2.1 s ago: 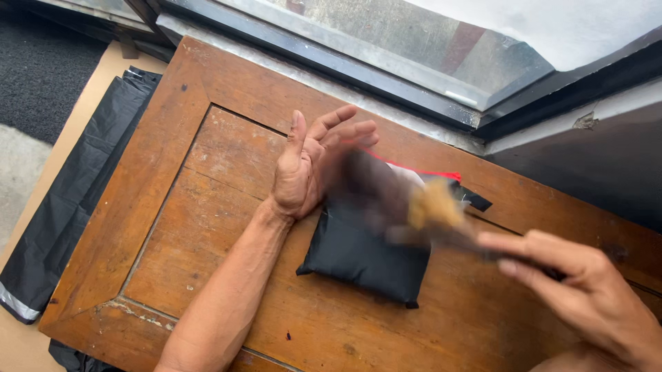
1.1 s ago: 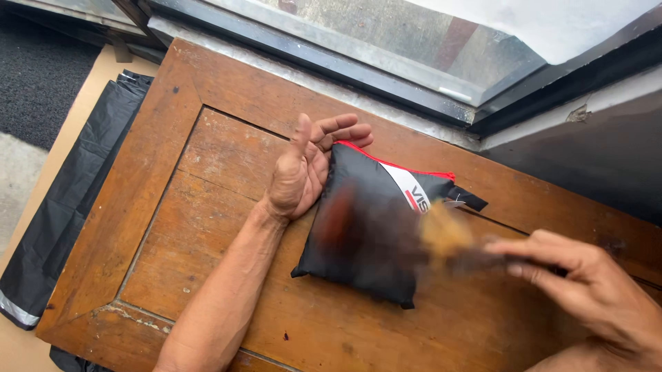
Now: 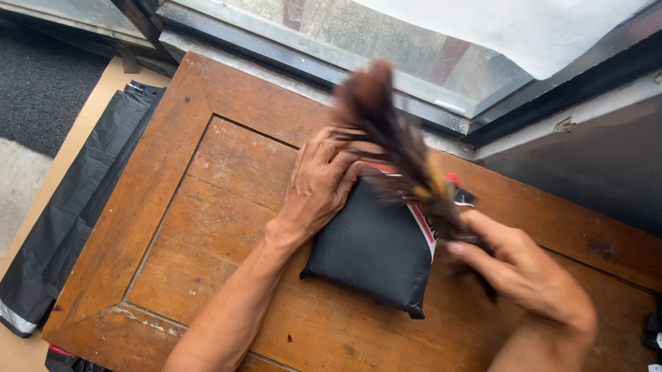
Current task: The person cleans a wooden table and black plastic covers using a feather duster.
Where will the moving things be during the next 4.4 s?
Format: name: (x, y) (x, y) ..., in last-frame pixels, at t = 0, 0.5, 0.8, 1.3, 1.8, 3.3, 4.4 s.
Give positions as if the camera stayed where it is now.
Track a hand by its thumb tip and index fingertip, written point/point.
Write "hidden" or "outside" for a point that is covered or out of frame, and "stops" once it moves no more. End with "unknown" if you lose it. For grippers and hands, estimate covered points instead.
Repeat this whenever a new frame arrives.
brown and yellow feather duster: (422, 178) (429, 141) (380, 197) (397, 208) (413, 282) (394, 278) (395, 241)
black pouch with red zipper: (374, 240) (380, 229) (371, 244) (365, 241) (365, 208) (371, 214) (372, 209)
left hand: (361, 164)/(359, 153) (344, 149)/(381, 139) (350, 161)/(383, 161) (335, 135)/(387, 145) (329, 134)/(377, 151) (341, 138)/(384, 164) (341, 155)/(381, 167)
right hand: (453, 249)/(441, 241) (429, 238)/(430, 236) (433, 249)/(422, 203) (451, 237)/(429, 215) (476, 280)/(445, 266) (447, 268)/(419, 250) (444, 260)/(425, 244)

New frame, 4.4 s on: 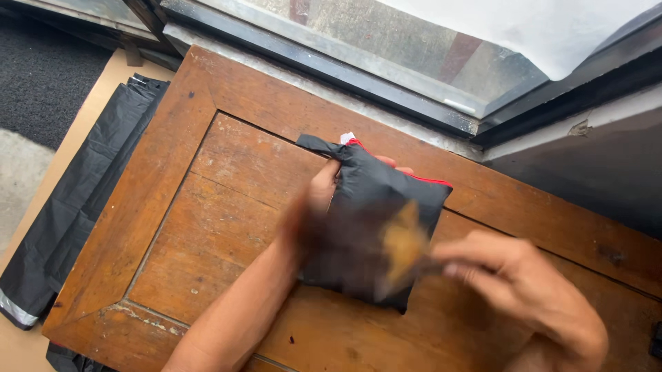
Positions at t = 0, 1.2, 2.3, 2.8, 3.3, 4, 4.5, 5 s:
brown and yellow feather duster: (401, 246) (504, 160) (400, 261) (395, 268) (425, 201) (400, 210) (421, 237) (435, 316)
black pouch with red zipper: (378, 212) (365, 223) (377, 209) (373, 206) (368, 234) (363, 228) (358, 241) (379, 312)
left hand: (348, 156)/(389, 169) (341, 164)/(370, 154) (359, 176)/(377, 154) (344, 136)/(375, 152) (339, 140)/(377, 153) (313, 129)/(368, 137) (356, 184)/(359, 155) (348, 254)/(373, 215)
right hand: (452, 267)/(433, 249) (532, 218)/(528, 193) (461, 275)/(435, 257) (446, 273)/(422, 260) (459, 251)/(446, 231) (447, 256)/(434, 231) (450, 290)/(446, 296) (464, 369)/(466, 322)

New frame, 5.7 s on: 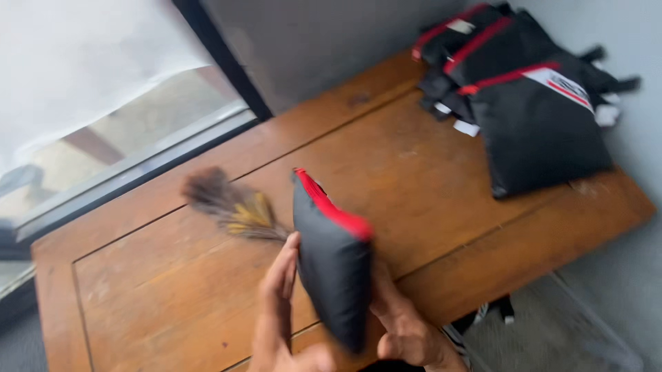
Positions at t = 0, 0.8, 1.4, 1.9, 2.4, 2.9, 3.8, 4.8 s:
brown and yellow feather duster: (251, 217) (251, 217) (251, 217) (251, 217) (243, 214) outside (124, 299) (275, 154)
black pouch with red zipper: (334, 263) (580, 346) (521, 301) hidden hidden hidden hidden hidden
left hand: (332, 336)/(281, 247) outside/(556, 315) outside (378, 295)/(389, 279) (216, 290)/(221, 280) (27, 312)/(29, 305) (44, 286)/(38, 279) (127, 258)/(107, 241)
right hand: (381, 345)/(347, 254) (579, 354)/(582, 350) (489, 294)/(502, 292) (556, 249)/(593, 241) (269, 260)/(252, 222) outside (123, 355)/(93, 329) (280, 192)/(266, 170)

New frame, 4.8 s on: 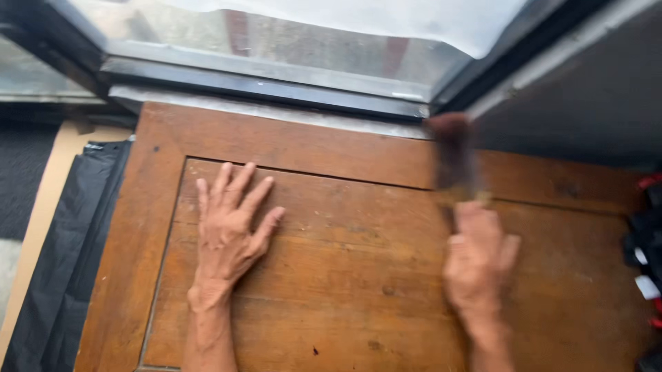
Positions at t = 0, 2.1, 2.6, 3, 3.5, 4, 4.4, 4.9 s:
brown and yellow feather duster: (460, 189) (283, 199) hidden hidden hidden hidden hidden hidden
folded black plastic cover with reflective stripe: (88, 253) (88, 253) (88, 253) (88, 253) (88, 253) (88, 272) outside outside
left hand: (282, 210)/(270, 177) (316, 281)/(303, 232) (260, 343)/(261, 312) outside (91, 345)/(132, 319) (87, 312)/(98, 298) outside outside
right hand: (460, 241)/(461, 210) (296, 333)/(298, 285) unknown

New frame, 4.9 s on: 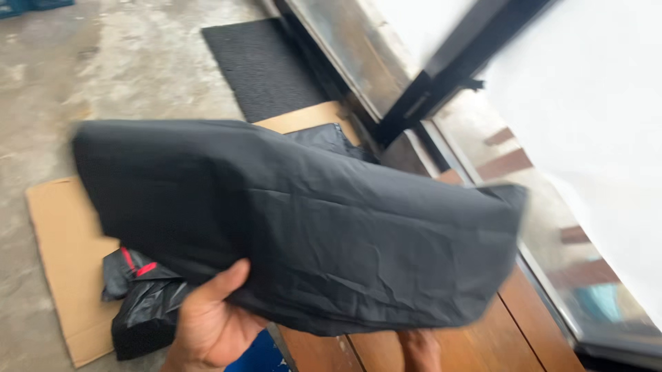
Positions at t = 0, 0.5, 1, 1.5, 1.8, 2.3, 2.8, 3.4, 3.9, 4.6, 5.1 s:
folded black plastic cover with reflective stripe: (300, 227) outside outside outside outside outside outside outside outside stops
left hand: (248, 268)/(274, 249) (458, 362)/(457, 365) (458, 359)/(455, 350) outside outside outside (581, 338)/(624, 334) (541, 363)/(552, 332) (542, 361)/(556, 330) outside outside

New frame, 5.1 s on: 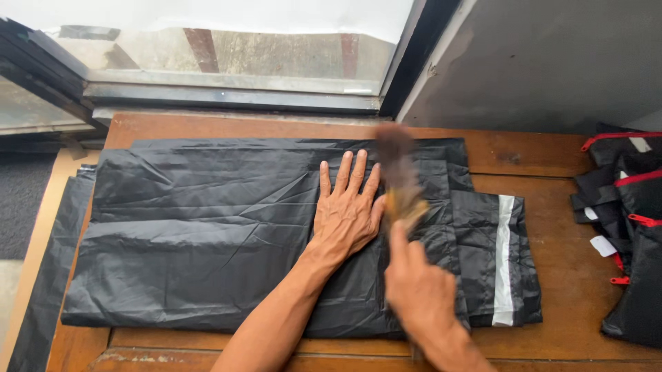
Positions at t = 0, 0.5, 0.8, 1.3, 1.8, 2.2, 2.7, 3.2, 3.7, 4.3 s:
brown and yellow feather duster: (403, 205) (418, 190) (447, 175) (413, 205) (416, 211) (441, 195) (439, 196) (514, 193) (535, 211) (535, 211)
left hand: (382, 196)/(378, 164) (384, 192)/(377, 158) (390, 189)/(383, 153) (404, 184)/(391, 156) (409, 187)/(390, 154) (410, 189)/(395, 155) (409, 192)/(395, 154) (399, 200)/(389, 162) (370, 183)/(360, 155) (371, 185)/(364, 151)
right hand: (400, 255)/(406, 220) (426, 241)/(432, 202) (441, 227)/(452, 193) (415, 249)/(421, 212) (408, 259)/(416, 219) (438, 241)/(450, 207) (433, 243)/(445, 206) (508, 238)/(522, 212) (415, 213)/(449, 171) (351, 224)/(384, 180)

